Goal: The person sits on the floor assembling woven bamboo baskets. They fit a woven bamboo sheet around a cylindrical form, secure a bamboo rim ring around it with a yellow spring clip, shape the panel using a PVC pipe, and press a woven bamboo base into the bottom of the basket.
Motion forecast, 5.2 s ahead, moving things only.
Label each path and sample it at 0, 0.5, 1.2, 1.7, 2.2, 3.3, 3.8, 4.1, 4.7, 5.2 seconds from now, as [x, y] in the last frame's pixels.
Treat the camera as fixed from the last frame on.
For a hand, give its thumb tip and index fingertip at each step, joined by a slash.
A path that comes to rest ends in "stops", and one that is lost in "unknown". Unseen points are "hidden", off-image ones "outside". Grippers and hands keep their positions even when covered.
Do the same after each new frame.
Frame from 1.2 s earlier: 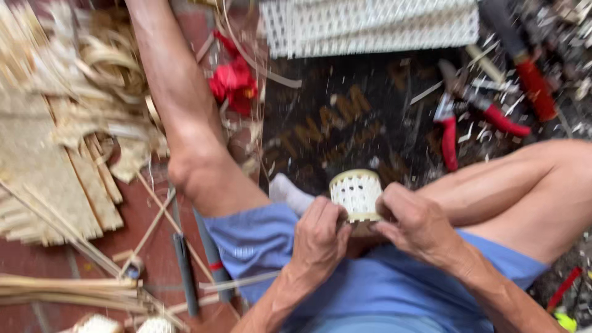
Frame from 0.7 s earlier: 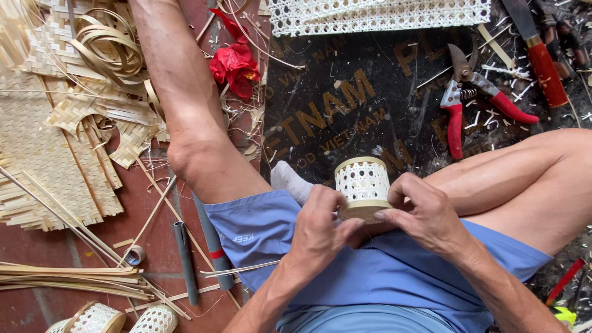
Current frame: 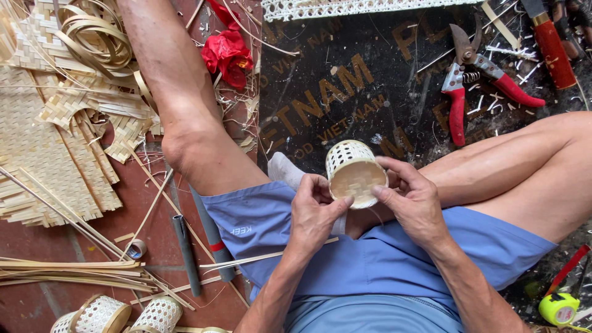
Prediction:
small woven bamboo basket: [355, 174] [354, 173] [363, 169] [332, 141] [348, 141] [350, 143] [347, 145] [345, 147] [349, 147] [350, 148]
thin curved bamboo rim strip: [253, 38] [253, 38] [253, 38] [215, 19] [376, 168] [357, 176] [356, 177] [353, 179] stops
left hand: [346, 196]/[330, 190] [345, 192]/[328, 185] [340, 166]/[338, 153] [313, 126]/[314, 114] [314, 135]/[317, 119] [340, 198]/[349, 184] [341, 182]/[347, 169] [337, 183]/[344, 171] [333, 194]/[337, 182] [337, 197]/[348, 179]
right hand: [374, 192]/[378, 161] [365, 194]/[375, 155] [379, 152]/[378, 148] [293, 43]/[293, 40] [450, 167]/[450, 169] [385, 194]/[380, 182] [380, 187]/[371, 172] [376, 186]/[372, 174] [368, 191]/[364, 180] [366, 188]/[367, 180]

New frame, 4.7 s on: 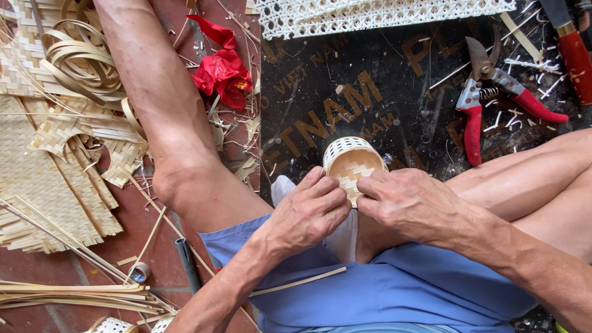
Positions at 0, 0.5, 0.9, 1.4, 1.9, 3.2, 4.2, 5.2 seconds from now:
thin curved bamboo rim strip: [355, 203] [357, 202] [358, 203] [370, 199] [377, 190] [373, 190] [343, 157] [362, 152]
left hand: [339, 220]/[343, 207] [343, 222]/[355, 204] [346, 220]/[353, 202] [349, 210]/[356, 198] [353, 211]/[359, 198] [345, 205]/[350, 195] [334, 202]/[342, 196] [361, 157]/[351, 149]
right hand: [376, 215]/[371, 204] [374, 211]/[375, 202] [366, 195]/[370, 190] [364, 157]/[365, 134] [379, 161]/[379, 160] [365, 156]/[362, 146] [359, 158]/[356, 153] [375, 143]/[372, 133]

